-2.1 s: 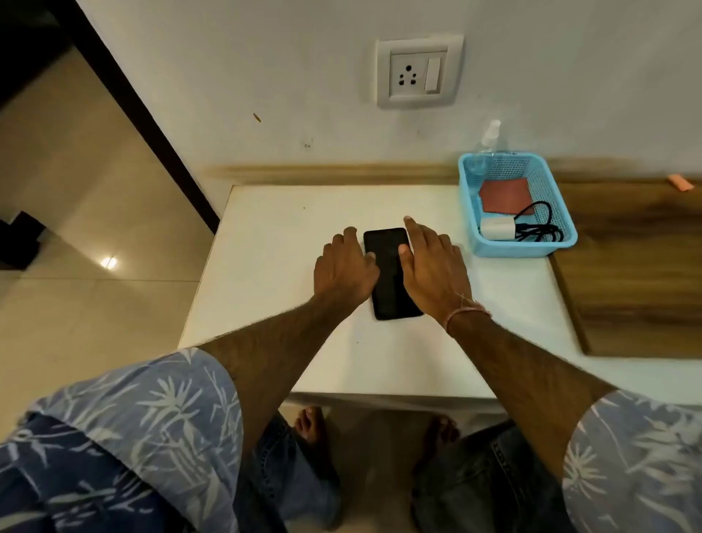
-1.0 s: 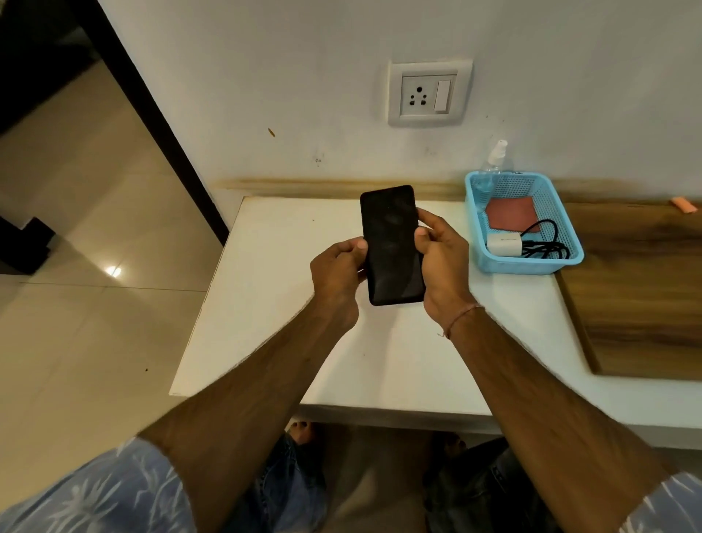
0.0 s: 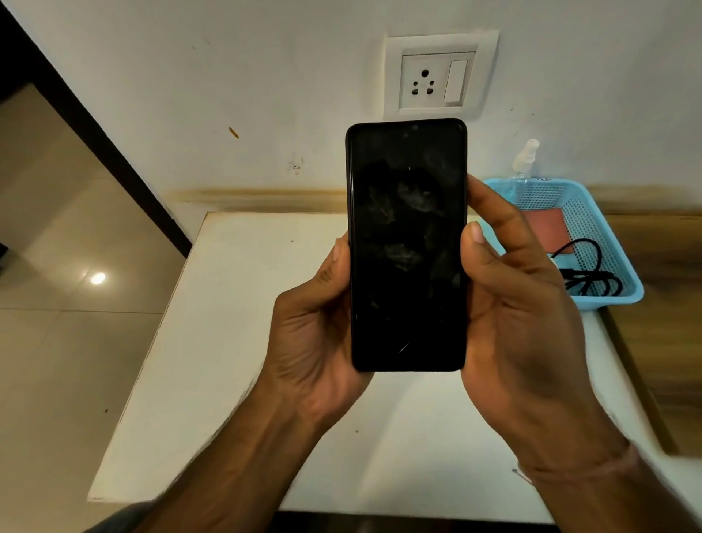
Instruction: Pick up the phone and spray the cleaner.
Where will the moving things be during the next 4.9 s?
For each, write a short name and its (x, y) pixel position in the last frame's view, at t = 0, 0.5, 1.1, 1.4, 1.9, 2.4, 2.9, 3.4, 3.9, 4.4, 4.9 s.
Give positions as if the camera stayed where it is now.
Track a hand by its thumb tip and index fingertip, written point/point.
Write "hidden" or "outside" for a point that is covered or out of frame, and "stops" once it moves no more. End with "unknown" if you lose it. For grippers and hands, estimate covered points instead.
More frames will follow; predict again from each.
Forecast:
black smartphone: (407, 245) (403, 252) (394, 256) (388, 258) (379, 252) (381, 252) (371, 250) (357, 250) (357, 246) (367, 246) (367, 246)
clear spray bottle: (519, 174) (519, 174) (519, 174) (519, 174) (519, 174) (517, 179) (477, 192) (456, 233) (419, 301) (423, 274) (423, 255)
left hand: (367, 259)/(390, 225) (359, 259)/(386, 235) (348, 241)/(387, 238) (344, 235)/(382, 235) (340, 233)/(376, 229) (342, 233)/(378, 231) (335, 233)/(371, 230) (332, 230)/(373, 237) (332, 226)/(375, 235) (331, 228)/(375, 235) (329, 229)/(364, 229)
right hand: (466, 231)/(452, 182) (455, 234)/(445, 188) (437, 236)/(429, 203) (431, 236)/(424, 206) (505, 191)/(546, 169) (501, 184)/(524, 172) (488, 166)/(469, 137) unknown

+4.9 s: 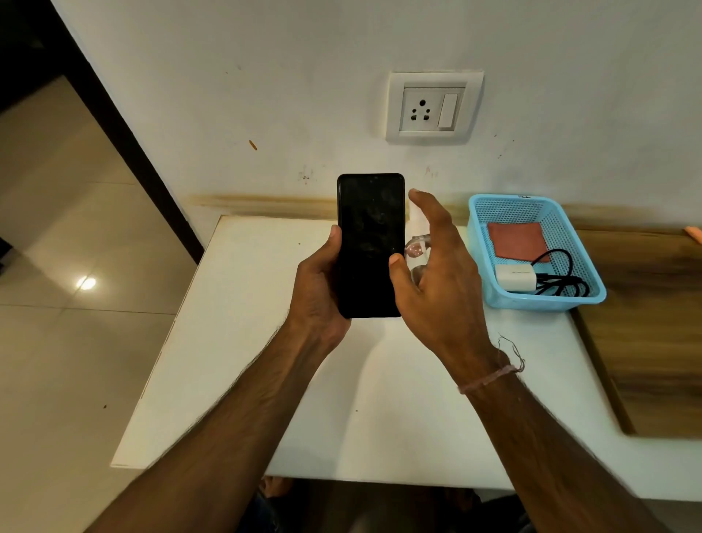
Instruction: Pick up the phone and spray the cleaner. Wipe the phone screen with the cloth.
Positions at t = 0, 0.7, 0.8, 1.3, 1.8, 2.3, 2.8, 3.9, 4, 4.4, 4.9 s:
black smartphone: (371, 245) (371, 247) (370, 246) (369, 243) (369, 244) (371, 246) (368, 246) (366, 245) (367, 245) (366, 247) (346, 253)
clear spray bottle: (418, 252) (425, 250) (427, 257) (424, 298) (458, 257) (437, 230) (438, 238) stops
pink cleaning cloth: (518, 241) (518, 241) (518, 241) (518, 241) (518, 241) (518, 241) (518, 241) (529, 210) (529, 205) (509, 206) (438, 247)
left hand: (337, 231)/(367, 233) (336, 233)/(367, 234) (337, 233)/(366, 233) (335, 233)/(361, 234) (336, 233)/(364, 233) (339, 234)/(365, 233) (337, 233)/(365, 231) (335, 230)/(364, 226) (336, 230)/(364, 226) (334, 232)/(362, 229) (338, 243)/(356, 246)
right hand: (390, 249)/(417, 192) (402, 245)/(431, 193) (406, 253)/(433, 198) (403, 289)/(424, 242) (436, 249)/(470, 213) (413, 228)/(441, 208) (477, 188)/(490, 179) (538, 201)/(542, 215) (556, 200)/(549, 210) (545, 212)/(550, 218) (493, 255)/(479, 264)

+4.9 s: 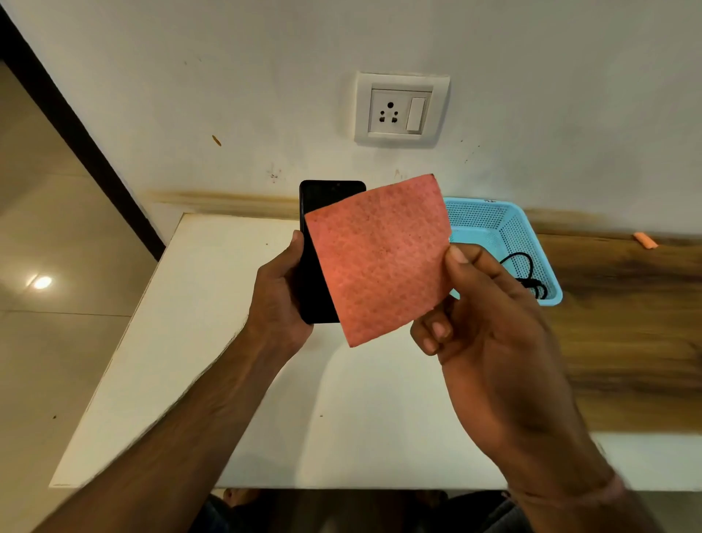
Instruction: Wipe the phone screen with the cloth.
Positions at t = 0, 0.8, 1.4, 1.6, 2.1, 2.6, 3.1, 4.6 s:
black smartphone: (313, 255) (341, 251) (331, 241) (325, 239) (327, 244) (327, 245) (331, 238) (308, 256)
pink cleaning cloth: (382, 258) (346, 272) (323, 279) (317, 276) (320, 307) (301, 312) (283, 281) (264, 179)
left hand: (305, 244)/(324, 248) (309, 239)/(339, 243) (300, 236)/(333, 245) (293, 233)/(333, 239) (293, 231)/(341, 237) (293, 230)/(344, 236) (297, 231)/(347, 235) (295, 231)/(336, 229)
right hand: (450, 261)/(435, 270) (365, 224)/(387, 232) (328, 333)/(341, 263) (337, 324)/(332, 264) (367, 334)/(329, 299) (359, 330)/(323, 287) (337, 311)/(317, 269) (296, 234)/(299, 187)

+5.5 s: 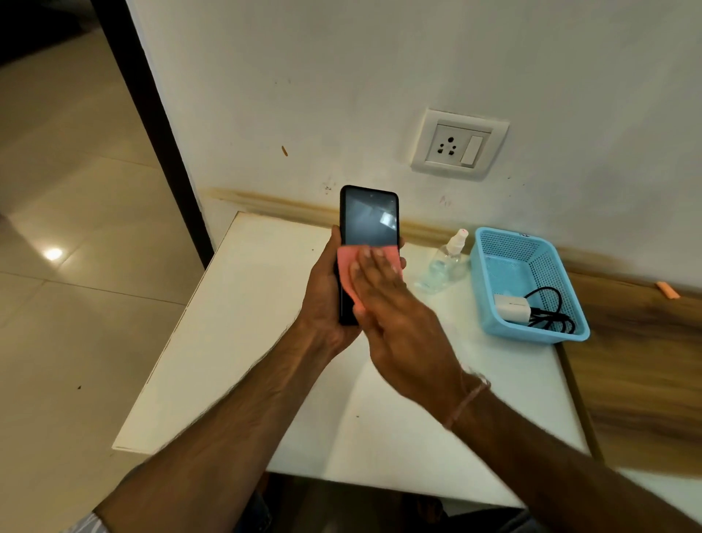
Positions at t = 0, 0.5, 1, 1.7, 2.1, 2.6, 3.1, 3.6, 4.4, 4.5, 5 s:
black smartphone: (370, 242) (373, 263) (376, 250) (382, 250) (348, 288) (360, 294) (374, 269) (368, 268) (381, 271) (366, 279) (381, 270)
pink cleaning cloth: (367, 274) (402, 219) (374, 332) (371, 315) (367, 223) (384, 194) (401, 218) (403, 212) (401, 217) (385, 223) (379, 210)
left hand: (341, 234)/(383, 239) (358, 237)/(396, 238) (349, 229)/(395, 243) (347, 229)/(404, 247) (346, 232)/(395, 235) (357, 242)/(393, 239) (358, 239)/(396, 239) (353, 239)/(391, 236) (360, 240)/(399, 244) stops
right hand: (360, 305)/(360, 263) (382, 238)/(393, 197) (367, 379)/(359, 327) (354, 343)/(358, 289) (345, 264)/(355, 217) (365, 214)/(382, 172) (381, 240)/(395, 196) (381, 224)/(401, 187) (385, 235)/(394, 193) (369, 243)/(372, 202) (374, 221)/(378, 207)

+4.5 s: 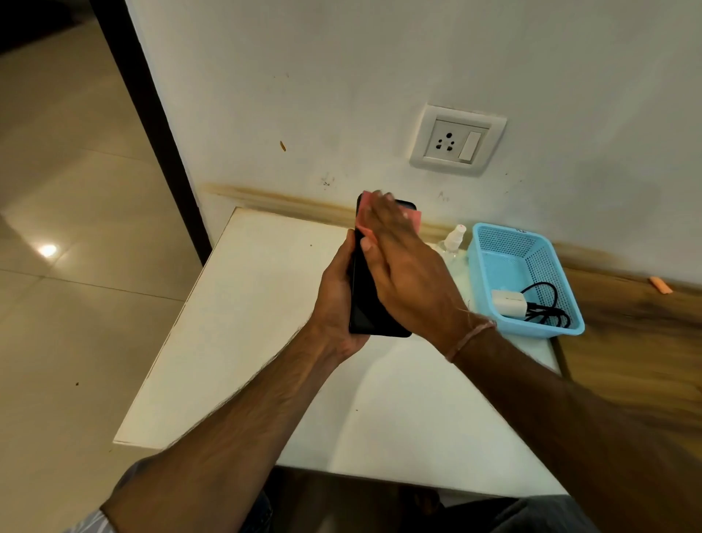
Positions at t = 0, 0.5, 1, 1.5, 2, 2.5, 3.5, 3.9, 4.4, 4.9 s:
black smartphone: (365, 275) (379, 266) (378, 268) (371, 266) (378, 263) (378, 261) (377, 264) (375, 263) (375, 260) (376, 257)
pink cleaning cloth: (384, 219) (378, 206) (379, 207) (352, 224) (378, 199) (379, 203) (374, 206) (358, 213) (371, 194) (379, 194)
right hand: (368, 239)/(371, 198) (373, 217)/(377, 203) (373, 213)/(374, 201) (368, 241)/(350, 224) (376, 229)/(363, 193) (387, 225)/(373, 187) (375, 222)/(376, 199) (367, 234)/(360, 210) (368, 219)/(363, 200) (388, 214)/(380, 190)

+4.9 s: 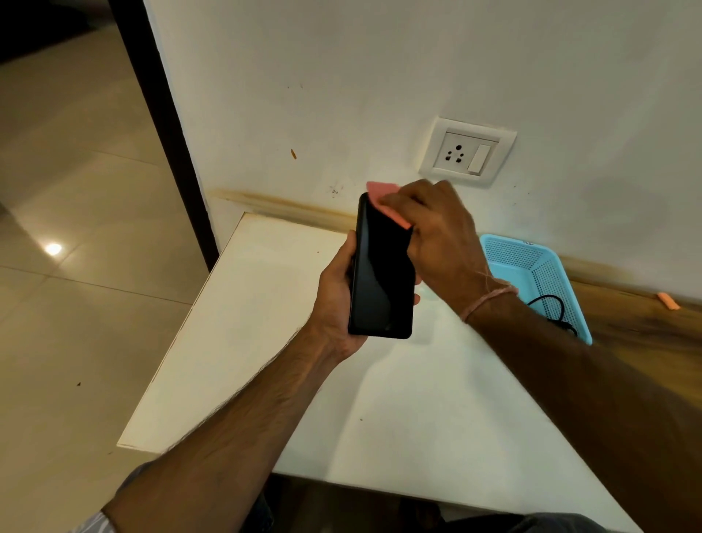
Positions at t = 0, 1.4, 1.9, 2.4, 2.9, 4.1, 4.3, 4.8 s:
black smartphone: (384, 266) (375, 269) (382, 263) (376, 273) (382, 242) (376, 259) (376, 264) (377, 258)
pink cleaning cloth: (389, 203) (360, 221) (388, 205) (370, 240) (355, 276) (368, 338) (402, 277) (376, 328)
right hand: (398, 223)/(390, 200) (372, 241)/(359, 222) (399, 224)/(391, 205) (389, 259)/(370, 237) (388, 285)/(362, 267) (397, 342)/(368, 323) (426, 297)/(398, 275) (390, 344)/(376, 322)

